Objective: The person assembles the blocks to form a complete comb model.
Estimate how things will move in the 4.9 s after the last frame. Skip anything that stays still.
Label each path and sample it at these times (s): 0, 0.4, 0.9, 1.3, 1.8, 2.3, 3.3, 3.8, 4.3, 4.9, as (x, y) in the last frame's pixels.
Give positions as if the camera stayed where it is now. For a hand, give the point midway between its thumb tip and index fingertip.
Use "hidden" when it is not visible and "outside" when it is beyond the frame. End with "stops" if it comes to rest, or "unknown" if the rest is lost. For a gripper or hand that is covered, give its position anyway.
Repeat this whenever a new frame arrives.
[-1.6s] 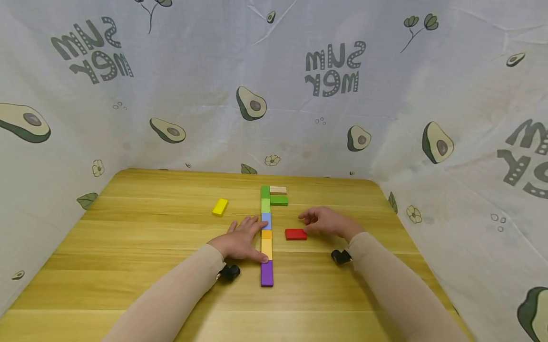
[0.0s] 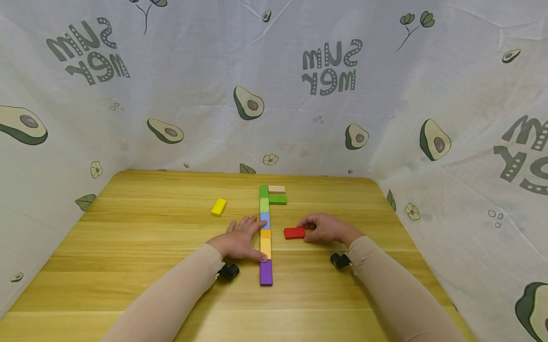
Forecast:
red rectangular block: (295, 233) (295, 233) (294, 229) (289, 217) (283, 211) (279, 212) stops
right hand: (311, 237) (312, 236) (312, 232) (305, 220) (298, 214) (295, 214) stops

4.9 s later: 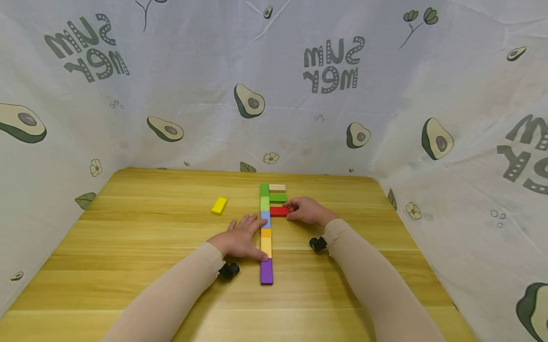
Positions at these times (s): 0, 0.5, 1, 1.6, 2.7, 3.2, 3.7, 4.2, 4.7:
yellow rectangular block: (219, 205) (219, 205) (219, 205) (220, 204) (225, 202) (256, 209) (280, 222) (283, 225) (284, 226)
left hand: (278, 240) (278, 238) (243, 209) (225, 210) (230, 208) (259, 214) (284, 226) (288, 227) (288, 229)

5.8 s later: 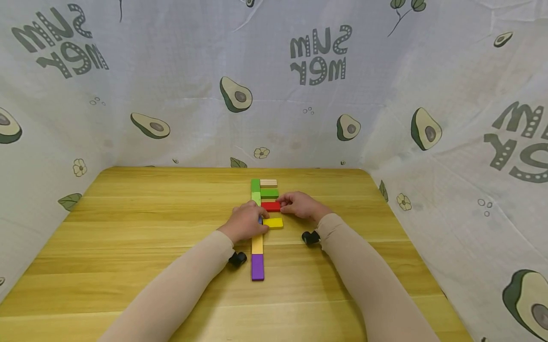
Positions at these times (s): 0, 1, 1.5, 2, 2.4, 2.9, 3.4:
left hand: (279, 226) (277, 225) (276, 222) (255, 207) (244, 213) (226, 203) unknown

